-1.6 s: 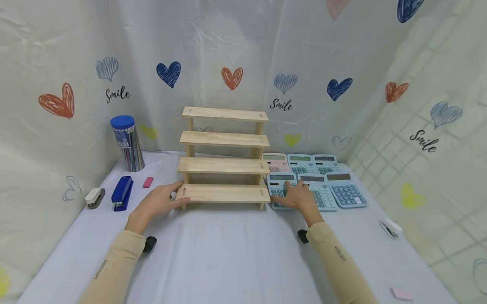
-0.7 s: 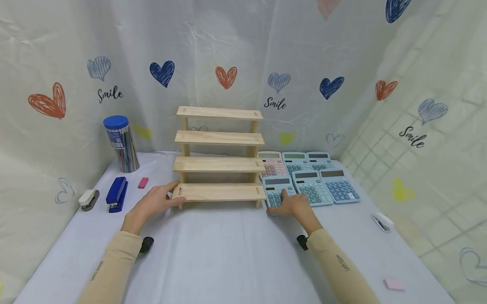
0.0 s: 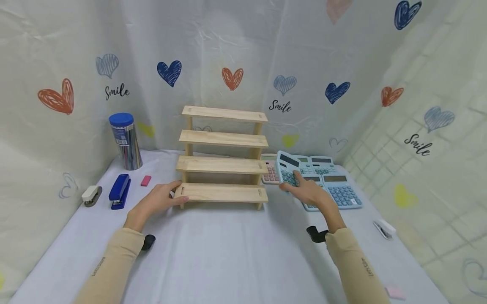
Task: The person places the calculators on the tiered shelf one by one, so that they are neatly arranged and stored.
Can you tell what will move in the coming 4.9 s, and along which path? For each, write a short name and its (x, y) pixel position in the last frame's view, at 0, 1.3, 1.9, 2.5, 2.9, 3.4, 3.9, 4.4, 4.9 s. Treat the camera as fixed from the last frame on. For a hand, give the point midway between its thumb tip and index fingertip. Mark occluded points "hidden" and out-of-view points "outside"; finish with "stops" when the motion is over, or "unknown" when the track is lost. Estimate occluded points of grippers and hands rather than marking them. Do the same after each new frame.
light blue calculator: (289, 170) (222, 108) (208, 106) stops
light blue calculator: (317, 188) (317, 188) (317, 188) (317, 188) (317, 188) (313, 192) (311, 192) (309, 193) (302, 171)
right hand: (294, 178) (226, 114) (214, 112) (261, 137) (304, 170) (319, 190) (314, 196) (312, 197) (306, 177)

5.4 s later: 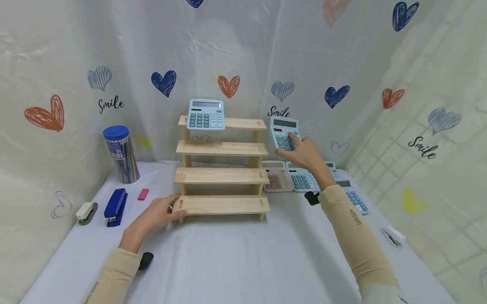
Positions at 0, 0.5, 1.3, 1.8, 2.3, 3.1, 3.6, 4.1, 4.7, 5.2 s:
light blue calculator: (286, 136) (260, 117) (242, 116) stops
blue calculator with blue keys: (353, 198) (353, 198) (353, 198) (353, 198) (353, 198) (343, 197) (341, 199) (330, 191) (282, 161) (250, 153)
right hand: (290, 142) (264, 123) (243, 118) (254, 119) (307, 145) (348, 196) (346, 199) (333, 190) (289, 165) (258, 158)

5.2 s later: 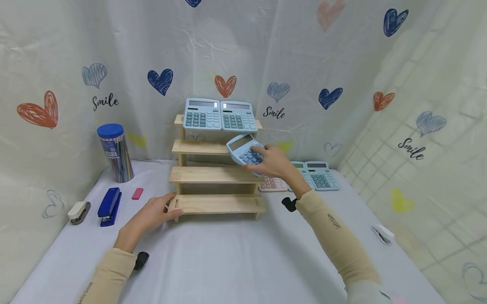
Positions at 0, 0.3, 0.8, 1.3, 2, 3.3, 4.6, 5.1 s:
blue calculator with blue keys: (247, 152) (241, 148) (229, 145) (211, 144) (200, 143) stops
pink calculator: (272, 181) (272, 181) (272, 181) (272, 181) (272, 181) (271, 175) (268, 176) (279, 167)
right hand: (254, 157) (246, 151) (231, 149) (211, 150) (208, 149) (276, 177) (270, 182) (284, 174)

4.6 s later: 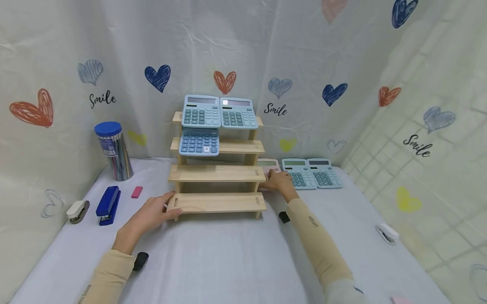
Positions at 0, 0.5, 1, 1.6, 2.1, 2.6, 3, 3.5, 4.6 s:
pink calculator: (269, 174) (280, 165) (286, 153) (250, 154) (241, 146) stops
right hand: (271, 180) (284, 172) (290, 161) (256, 163) (243, 152) (237, 143) (255, 144) (294, 166) (300, 178)

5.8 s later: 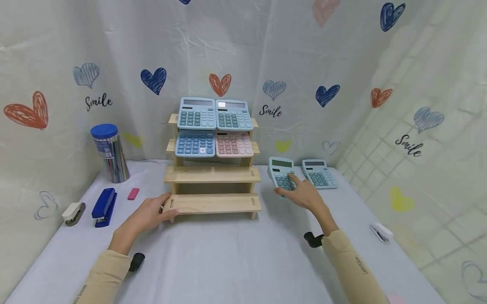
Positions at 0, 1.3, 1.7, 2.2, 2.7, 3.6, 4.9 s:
light blue calculator: (283, 175) (232, 175) (215, 175) (196, 173) stops
light blue calculator: (319, 175) (319, 175) (319, 175) (319, 175) (319, 175) (319, 174) (308, 181)
right hand: (289, 181) (236, 182) (218, 180) (200, 177) (208, 179) (313, 177) (314, 184)

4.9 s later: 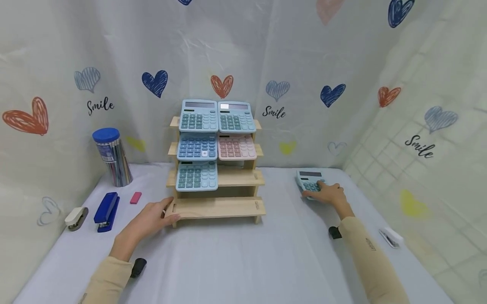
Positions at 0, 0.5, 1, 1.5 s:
light blue calculator: (313, 183) (288, 178) (248, 186) (237, 177)
right hand: (319, 186) (297, 186) (257, 195) (241, 178)

